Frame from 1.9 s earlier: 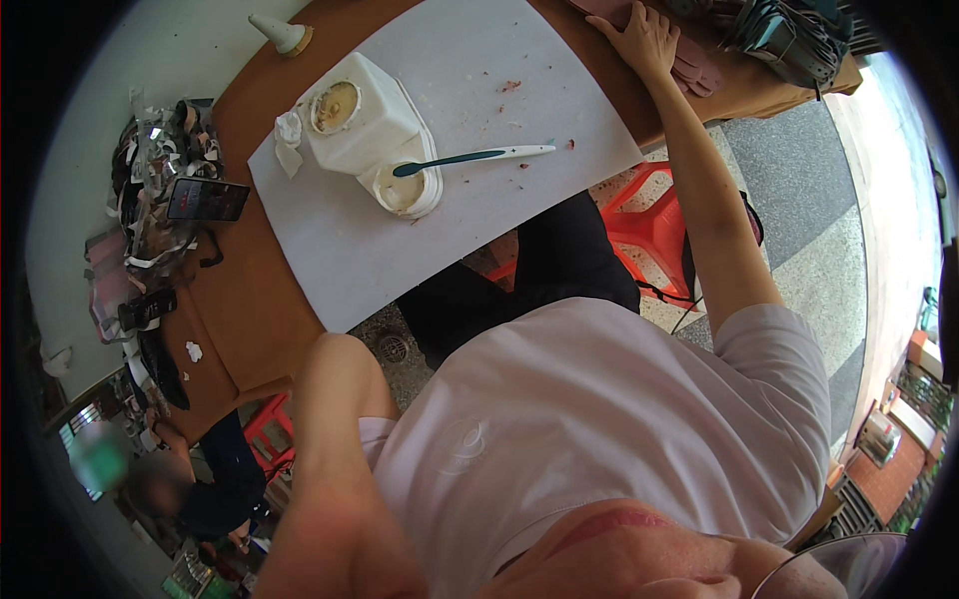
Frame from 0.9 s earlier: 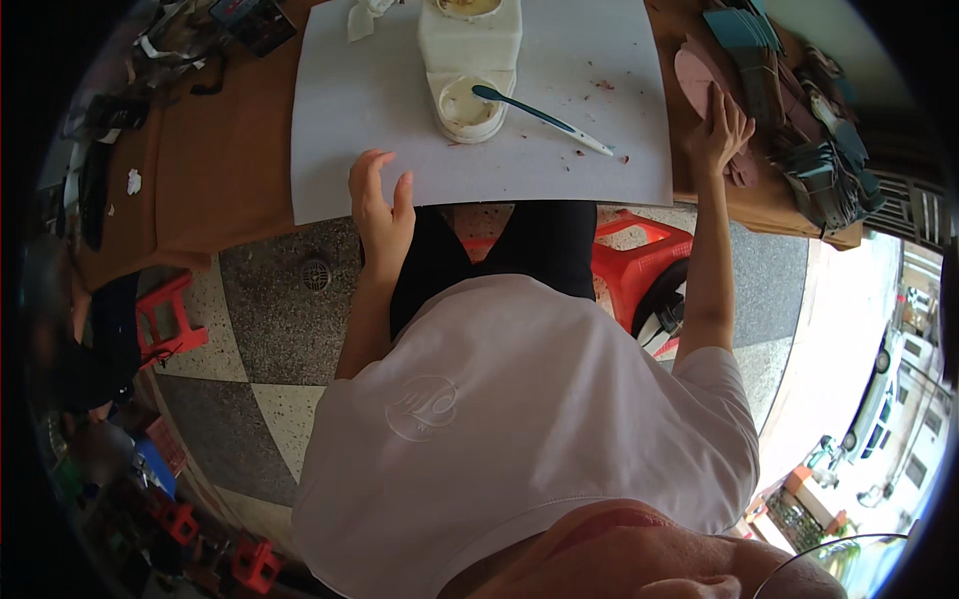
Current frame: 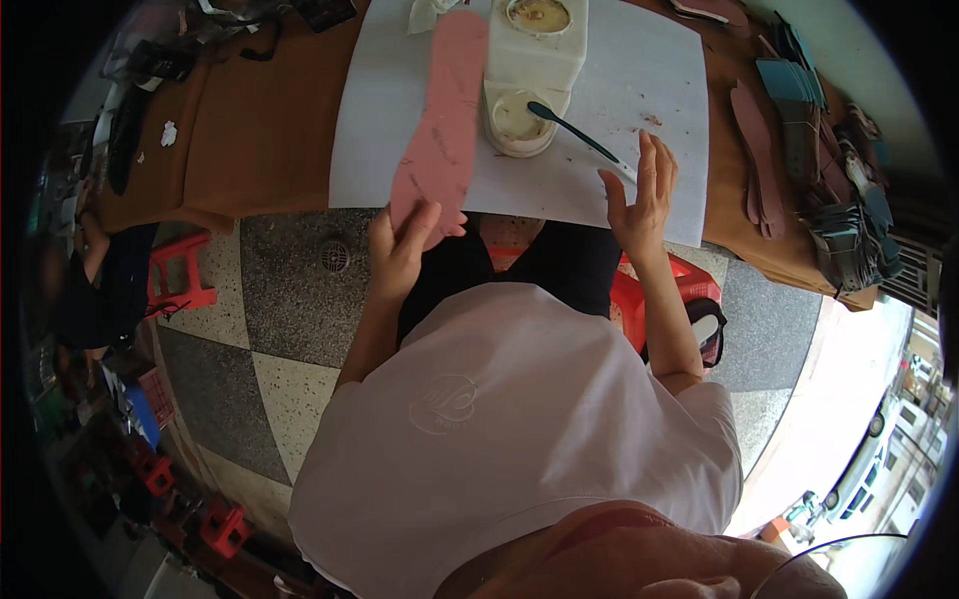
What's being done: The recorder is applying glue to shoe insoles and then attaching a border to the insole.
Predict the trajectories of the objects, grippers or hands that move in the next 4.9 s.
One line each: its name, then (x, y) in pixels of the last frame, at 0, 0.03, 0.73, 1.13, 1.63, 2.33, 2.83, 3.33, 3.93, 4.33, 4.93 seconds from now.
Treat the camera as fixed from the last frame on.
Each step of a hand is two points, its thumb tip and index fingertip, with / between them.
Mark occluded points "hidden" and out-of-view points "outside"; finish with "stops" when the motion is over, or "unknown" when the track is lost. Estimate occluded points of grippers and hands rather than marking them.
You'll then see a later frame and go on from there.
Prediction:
pink shoe insole: (447, 132) (427, 132) (392, 85) (394, 87) (398, 91) (394, 89) (391, 86) (398, 87) (398, 91) stops
teal and white toothbrush: (581, 136) (581, 136) (581, 137) (576, 132) (572, 131) (577, 138) (569, 144) stops
left hand: (432, 200)/(446, 201) (421, 197)/(434, 196) (409, 140)/(409, 135) (415, 142)/(414, 138) stops
right hand: (604, 170)/(643, 136) (603, 172)/(641, 135) (609, 163)/(597, 139) (598, 149)/(598, 136) (594, 148)/(597, 140) (598, 159)/(600, 146) (586, 170)/(586, 151) (585, 180)/(585, 159) stops

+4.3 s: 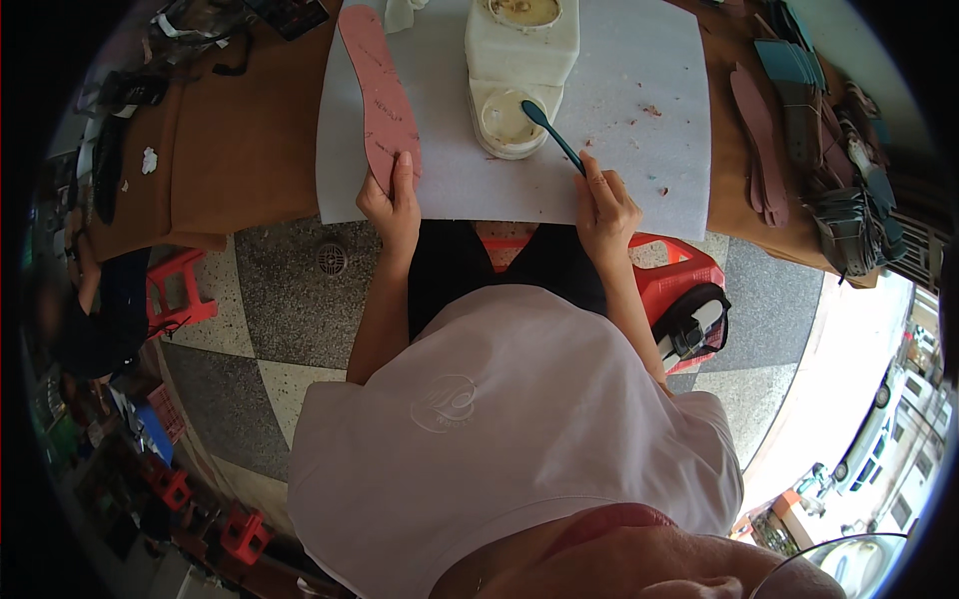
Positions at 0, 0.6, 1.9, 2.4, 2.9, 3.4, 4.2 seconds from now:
pink shoe insole: (382, 97) (387, 96) (468, 117) (485, 122) (509, 143) (513, 148) (517, 147)
teal and white toothbrush: (565, 147) (570, 144) (565, 145) (582, 147) (569, 175) (599, 158) (637, 142)
left hand: (403, 155)/(401, 152) (405, 152)/(403, 146) (425, 193)/(430, 191) (440, 193)/(440, 190) (448, 198)/(451, 184) (448, 199)/(453, 185) (439, 206)/(444, 193)
right hand: (581, 178)/(585, 154) (588, 175)/(589, 152) (585, 177)/(587, 157) (592, 185)/(594, 165) (586, 209)/(591, 187) (610, 197)/(617, 177) (642, 183)/(654, 164)

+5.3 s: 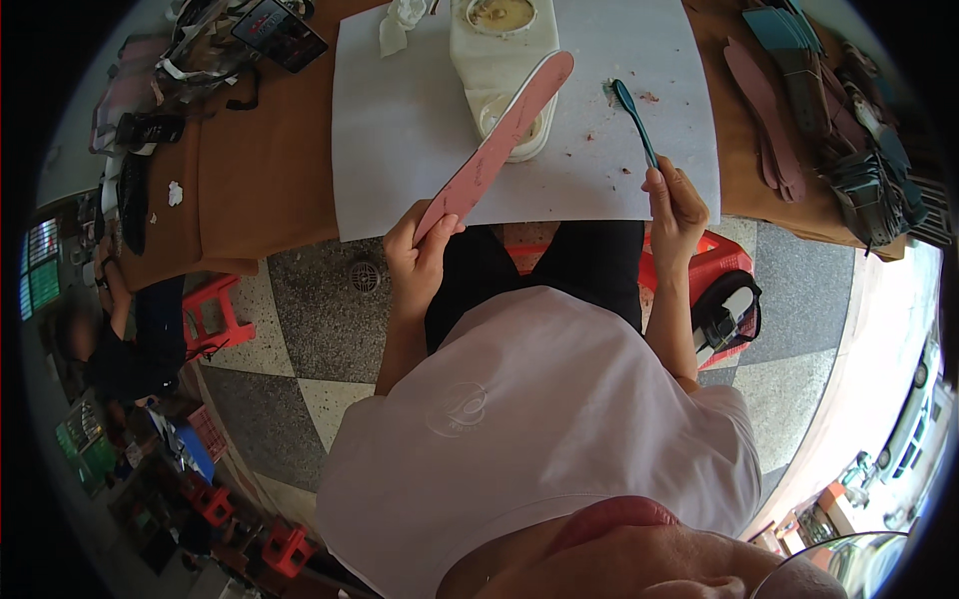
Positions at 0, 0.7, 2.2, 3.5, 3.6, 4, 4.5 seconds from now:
pink shoe insole: (498, 144) (506, 139) (531, 172) (538, 188) (534, 185) (530, 181) (542, 181)
teal and white toothbrush: (643, 135) (593, 185) (629, 175) (658, 149) (653, 149) (646, 144) (644, 139)
left hand: (452, 213)/(454, 203) (448, 216)/(468, 196) (447, 237)/(477, 213) (449, 245)/(479, 220) (450, 242)/(479, 218) (451, 238)/(479, 214) (480, 240)/(493, 218)
right hand: (650, 172)/(651, 156) (614, 206)/(611, 187) (639, 197)/(642, 178) (669, 183)/(659, 169) (665, 185)/(655, 171) (654, 185)/(645, 167) (653, 181)/(640, 164)

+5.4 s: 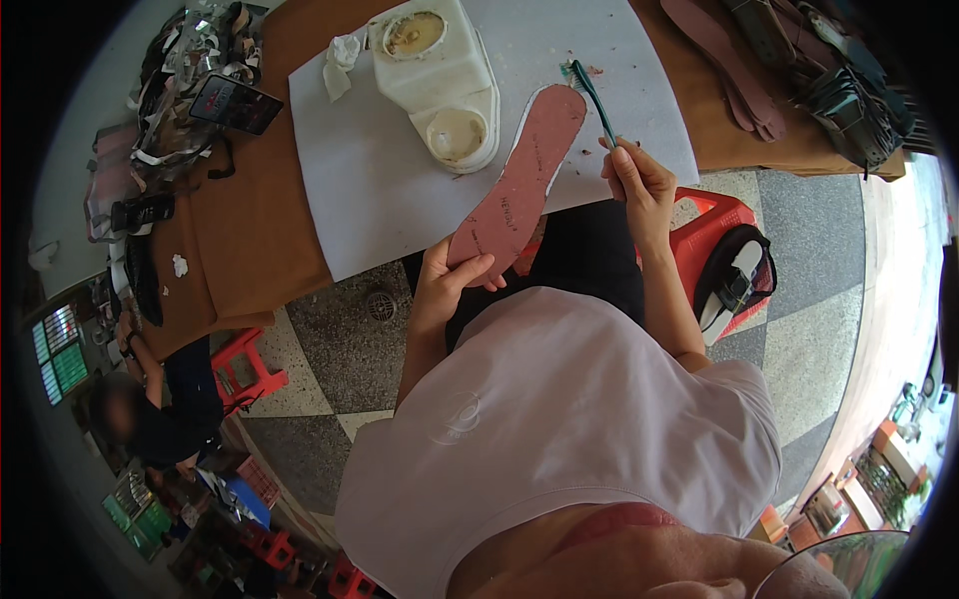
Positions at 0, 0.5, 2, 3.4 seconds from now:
pink shoe insole: (521, 183) (515, 176) (490, 172) (482, 177)
teal and white toothbrush: (601, 111) (602, 110) (588, 111) (561, 172)
left hand: (488, 254)/(494, 240) (480, 244)/(482, 229) (456, 249)/(467, 233) (435, 250)/(459, 231)
right hand: (619, 151)/(602, 139) (621, 151)/(607, 137) (610, 148)/(597, 138) (586, 189)/(583, 176)

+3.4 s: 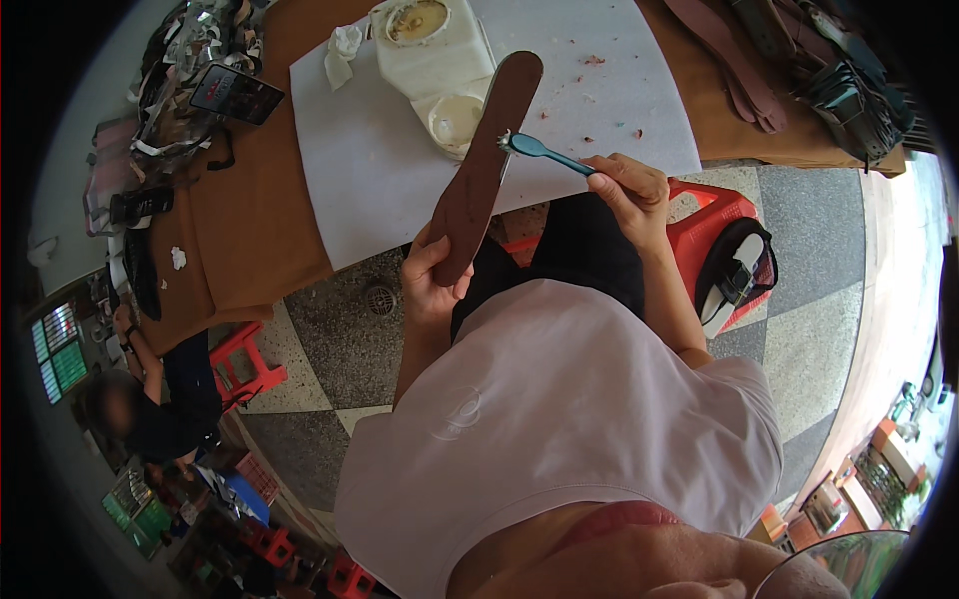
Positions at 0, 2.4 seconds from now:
pink shoe insole: (484, 165) (499, 181)
teal and white toothbrush: (563, 160) (608, 122)
right hand: (589, 177)/(585, 164) (629, 147)/(620, 139)

